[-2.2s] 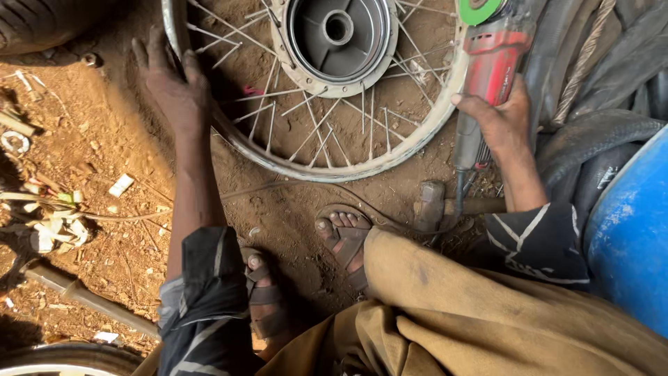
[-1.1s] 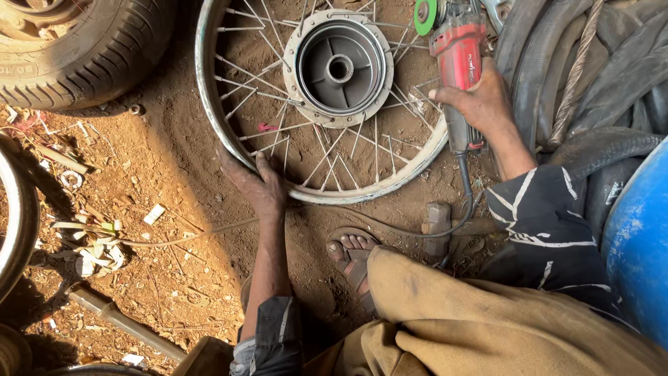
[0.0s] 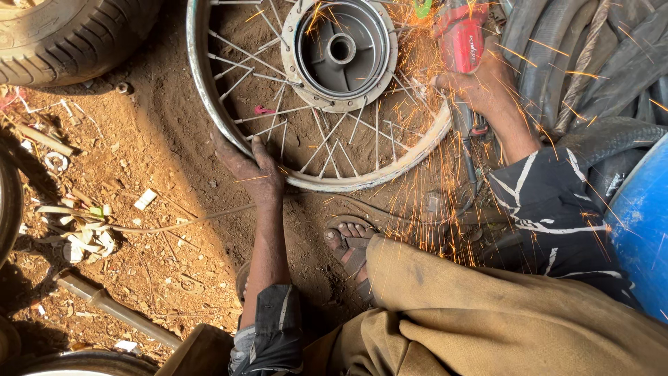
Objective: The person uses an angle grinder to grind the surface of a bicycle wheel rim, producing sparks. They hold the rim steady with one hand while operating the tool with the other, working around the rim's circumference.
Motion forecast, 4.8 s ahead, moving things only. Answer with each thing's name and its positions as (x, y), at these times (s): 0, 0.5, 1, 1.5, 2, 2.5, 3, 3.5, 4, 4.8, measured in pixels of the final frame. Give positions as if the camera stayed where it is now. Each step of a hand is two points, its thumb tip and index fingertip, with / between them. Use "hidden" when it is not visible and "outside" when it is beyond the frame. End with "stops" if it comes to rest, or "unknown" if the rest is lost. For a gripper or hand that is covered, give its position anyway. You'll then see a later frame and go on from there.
silver wire-spoked wheel rim with hub: (335, 55) (335, 55) (336, 56) (338, 53) (339, 43) (332, 71) (333, 54) (342, 69) (344, 56) (346, 25)
red angle grinder with green disc: (462, 47) (458, 46) (460, 47) (462, 48) (458, 41) (475, 102) (479, 112) (468, 127) (493, 147) (552, 197)
left hand: (257, 139)/(213, 125) (256, 139)/(214, 126) (256, 138)/(213, 127) (252, 138)/(214, 127) (254, 131)/(211, 120) (224, 106)/(183, 90) (255, 137)/(213, 133) (272, 138)/(254, 122) (357, 194)/(358, 173) outside
right hand: (439, 83)/(469, 53) (442, 78)/(473, 46) (439, 78)/(472, 48) (441, 84)/(475, 53) (435, 77)/(470, 46) (450, 123)/(473, 95) (453, 129)/(474, 104) (445, 146)/(462, 118) (468, 160)/(489, 133) (525, 207)/(552, 179)

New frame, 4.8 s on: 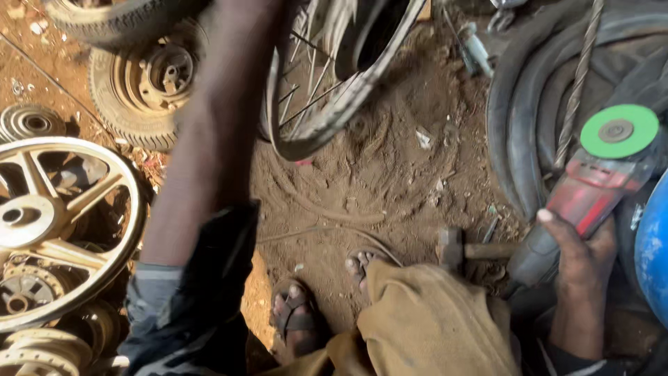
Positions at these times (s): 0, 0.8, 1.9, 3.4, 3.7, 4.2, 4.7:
silver wire-spoked wheel rim with hub: (344, 47) (335, 55) (332, 65) (332, 63) (331, 61) (324, 77) (327, 64)
red angle grinder with green disc: (579, 204) (507, 141) (450, 46) (457, 43) (452, 42) (451, 45) (455, 39)
left hand: outside (243, 106)/(238, 105) (236, 114)/(233, 114) (234, 115)/(230, 114) stops
right hand: (544, 213)/(582, 184) (481, 163)/(506, 134) (429, 80)/(463, 53) (439, 78)/(475, 47) (434, 79)/(474, 44) (440, 80)/(472, 38) (444, 79)/(476, 25)

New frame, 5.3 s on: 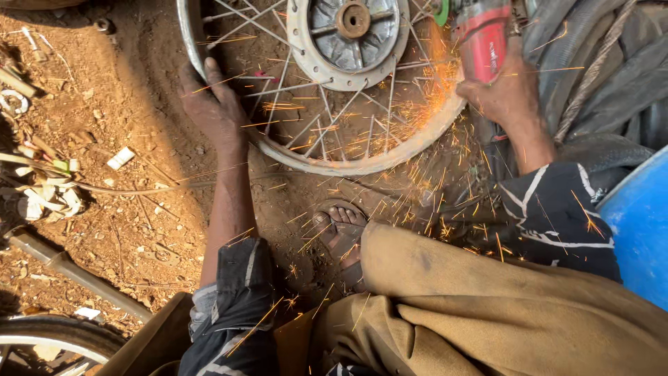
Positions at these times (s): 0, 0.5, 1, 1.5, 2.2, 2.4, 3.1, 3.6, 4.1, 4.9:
red angle grinder with green disc: (484, 46) (473, 50) (502, 70) (482, 52) (481, 45) (481, 45) (481, 38) (478, 38) (470, 36) (491, 77)
left hand: (207, 62)/(199, 60) (207, 64)/(205, 62) (235, 81)/(213, 75) (222, 80)/(202, 67) (223, 80)/(207, 70) (223, 81)/(206, 69) (220, 76)/(205, 66) (218, 77)/(202, 65) (220, 80)/(201, 69) (237, 91)/(186, 76)
right hand: (460, 87)/(500, 48) (455, 86)/(498, 46) (472, 93)/(501, 72) (454, 79)/(485, 54) (452, 75)/(491, 56) (452, 76)/(488, 53) (454, 77)/(492, 50) (450, 74)/(494, 44) (447, 77)/(490, 44) (463, 102)/(486, 82)

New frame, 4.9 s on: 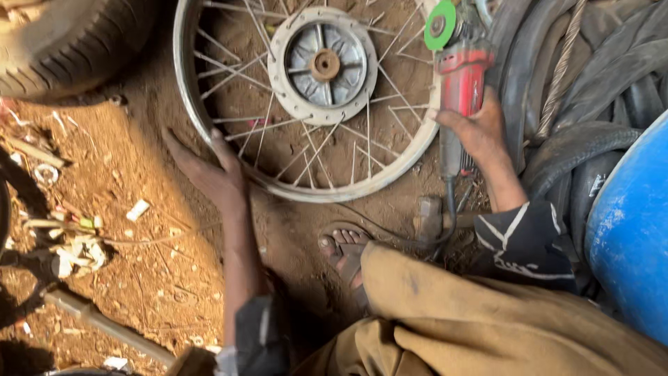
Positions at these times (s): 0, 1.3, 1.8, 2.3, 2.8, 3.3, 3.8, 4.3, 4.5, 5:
silver wire-spoked wheel rim with hub: (320, 69) (323, 71) (325, 73) (322, 68) (324, 78) (332, 104) (332, 104) (332, 104) (332, 104) (295, 89)
red angle grinder with green disc: (460, 90) (443, 75) (443, 68) (440, 63) (478, 115) (504, 116) (459, 141) (487, 129) (469, 115) (446, 87)
left hand: (222, 140)/(174, 134) (221, 135)/(204, 126) (222, 134)/(204, 127) (223, 133)/(205, 126) (223, 139)/(206, 133) (463, 213)/(494, 166) (447, 213)/(432, 179) (429, 193)/(408, 176) (255, 139)/(215, 117) (201, 137)/(164, 123)
right hand: (438, 117)/(458, 94) (421, 105)/(452, 75) (424, 93)/(449, 67) (418, 95)/(444, 65) (448, 140)/(477, 103) (485, 156)/(506, 118) (436, 171)/(455, 132) (458, 155)/(481, 110) (443, 151)/(472, 107) (425, 125)/(461, 71)

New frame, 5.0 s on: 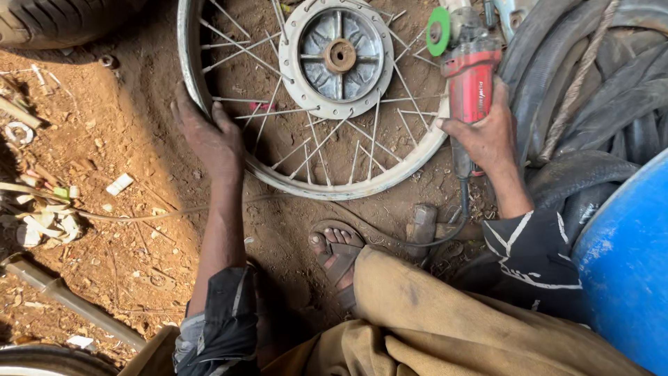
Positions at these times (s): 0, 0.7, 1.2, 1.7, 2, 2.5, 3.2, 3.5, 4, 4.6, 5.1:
silver wire-spoked wheel rim with hub: (333, 61) (337, 69) (338, 69) (337, 69) (337, 76) (316, 73) (317, 70) (322, 62) (345, 54) (341, 59) (338, 60)
red angle grinder with green disc: (470, 90) (475, 72) (475, 76) (469, 75) (465, 77) (460, 64) (465, 84) (480, 86) (476, 92) (463, 77) (460, 75)
left hand: (217, 108)/(183, 88) (218, 109)/(202, 99) (216, 109)/(198, 97) (216, 110)/(198, 97) (217, 108)/(200, 97) (207, 101)/(185, 89) (211, 103)/(189, 89) (217, 106)/(191, 91) (220, 94)/(180, 78) (233, 131)/(206, 118) (234, 130)/(209, 117)
right hand: (444, 124)/(486, 76) (451, 107)/(492, 58) (453, 110)/(495, 52) (448, 111)/(489, 54) (449, 113)/(484, 61) (449, 110)/(486, 59) (445, 119)/(478, 68) (454, 115)/(490, 69) (448, 119)/(480, 83) (438, 109)/(475, 68) (436, 109)/(472, 69)

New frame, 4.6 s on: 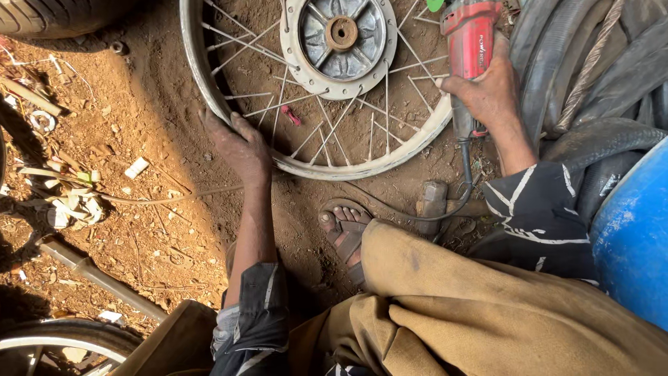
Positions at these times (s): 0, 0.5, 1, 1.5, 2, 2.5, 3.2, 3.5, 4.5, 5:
silver wire-spoked wheel rim with hub: (335, 40) (337, 39) (336, 40) (335, 40) (335, 41) (334, 42) (340, 45) (343, 14) (337, 39) (337, 42)
red angle grinder with green disc: (470, 46) (466, 44) (465, 42) (464, 40) (464, 44) (461, 43) (475, 63) (496, 68) (464, 53) (463, 53)
left hand: (234, 119)/(206, 108) (235, 118)/(209, 106) (234, 118)/(208, 105) (234, 120)/(206, 109) (232, 119)/(205, 106) (232, 118)/(205, 105) (224, 89)/(186, 71) (211, 45)/(190, 19) (226, 100)/(201, 87) (226, 101)/(201, 86)
right hand: (443, 83)/(482, 35) (441, 82)/(479, 37) (441, 82)/(481, 37) (443, 80)/(484, 32) (442, 82)/(487, 35) (442, 81)/(482, 32) (445, 94)/(480, 52) (458, 100)/(496, 60) (438, 89)/(476, 47) (440, 91)/(479, 48)

